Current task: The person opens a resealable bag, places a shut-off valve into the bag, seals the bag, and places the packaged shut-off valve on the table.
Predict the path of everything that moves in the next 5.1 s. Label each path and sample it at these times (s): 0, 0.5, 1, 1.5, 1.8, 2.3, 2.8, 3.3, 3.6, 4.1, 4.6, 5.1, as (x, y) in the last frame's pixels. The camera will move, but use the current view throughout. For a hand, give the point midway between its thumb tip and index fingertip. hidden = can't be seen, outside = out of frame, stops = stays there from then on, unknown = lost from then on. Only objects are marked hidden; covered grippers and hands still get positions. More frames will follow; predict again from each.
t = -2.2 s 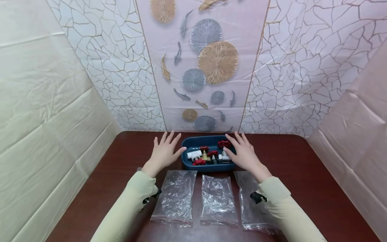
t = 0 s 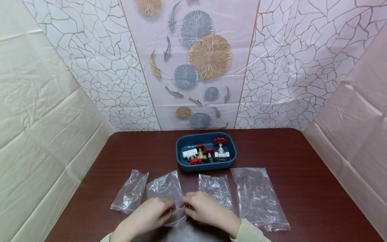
clear resealable plastic bag: (166, 194) (170, 189) (172, 185) (175, 183) (172, 185) (168, 184) (168, 181) (170, 175) (172, 173) (172, 172) (168, 171) (167, 173)
left hand: (178, 211) (178, 197) (179, 194) (182, 191) (178, 187) (166, 171) (163, 167) (169, 166) (170, 170) (164, 177) (159, 174) (155, 175)
right hand: (187, 207) (184, 195) (178, 201) (181, 197) (182, 198) (180, 204) (180, 202) (178, 196) (179, 188) (178, 185) (176, 186) (192, 151)

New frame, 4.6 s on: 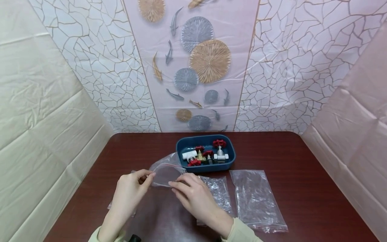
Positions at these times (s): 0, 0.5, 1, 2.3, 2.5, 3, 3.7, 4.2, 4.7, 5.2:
clear resealable plastic bag: (167, 171) (166, 173) (168, 173) (170, 175) (171, 174) (172, 172) (172, 174) (171, 174) (162, 185) (171, 187)
white shut-off valve with red handle: (191, 158) (191, 158) (191, 158) (188, 159) (188, 159) (187, 153) (189, 161) (191, 159) (191, 157) (184, 150)
left hand: (159, 174) (155, 174) (157, 174) (162, 180) (162, 180) (166, 179) (167, 182) (166, 182) (155, 179) (164, 181)
right hand: (175, 186) (192, 152) (191, 149) (185, 154) (185, 154) (186, 151) (186, 158) (192, 162) (192, 156) (184, 148)

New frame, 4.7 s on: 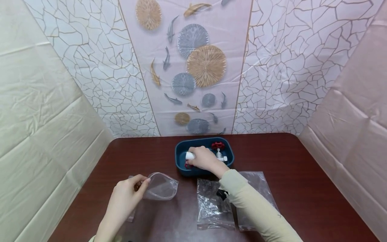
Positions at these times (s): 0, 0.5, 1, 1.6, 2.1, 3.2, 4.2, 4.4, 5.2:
clear resealable plastic bag: (161, 187) (170, 189) (171, 188) (172, 191) (172, 193) (171, 193) stops
white shut-off valve with red handle: (190, 159) (182, 152) (170, 166) (166, 176) (166, 181) (169, 187) (169, 191) (169, 191) (173, 190)
left hand: (155, 181) (163, 183) (164, 183) (160, 186) (163, 186) (171, 186) (167, 186) stops
right hand: (190, 158) (182, 150) (171, 166) (166, 176) (167, 180) (171, 184) (172, 187) (173, 185) (183, 176)

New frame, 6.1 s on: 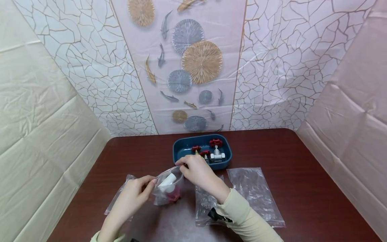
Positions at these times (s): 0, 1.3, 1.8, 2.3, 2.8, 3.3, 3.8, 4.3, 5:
right hand: (181, 164) (185, 163) (186, 165) (188, 167) (189, 168) (191, 169) (192, 170) (189, 171) (189, 171)

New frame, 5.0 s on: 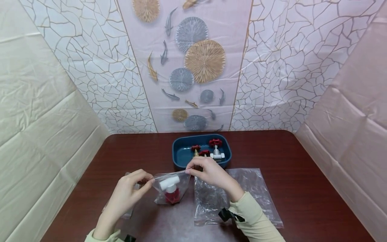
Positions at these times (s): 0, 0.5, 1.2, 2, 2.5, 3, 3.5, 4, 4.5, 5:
left hand: (158, 181) (158, 180) (166, 181) (169, 174) (168, 178) stops
right hand: (190, 171) (190, 171) (168, 179) (169, 173) (169, 176) (171, 175) (175, 176) (182, 175) (190, 174) (198, 173)

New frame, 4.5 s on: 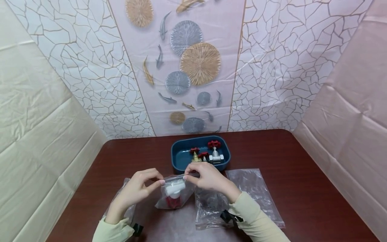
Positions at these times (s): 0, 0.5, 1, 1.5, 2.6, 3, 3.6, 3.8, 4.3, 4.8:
right hand: (189, 177) (197, 176) (201, 177) (204, 179) (207, 184) (182, 184) (187, 183) (192, 183) (202, 181) (205, 180)

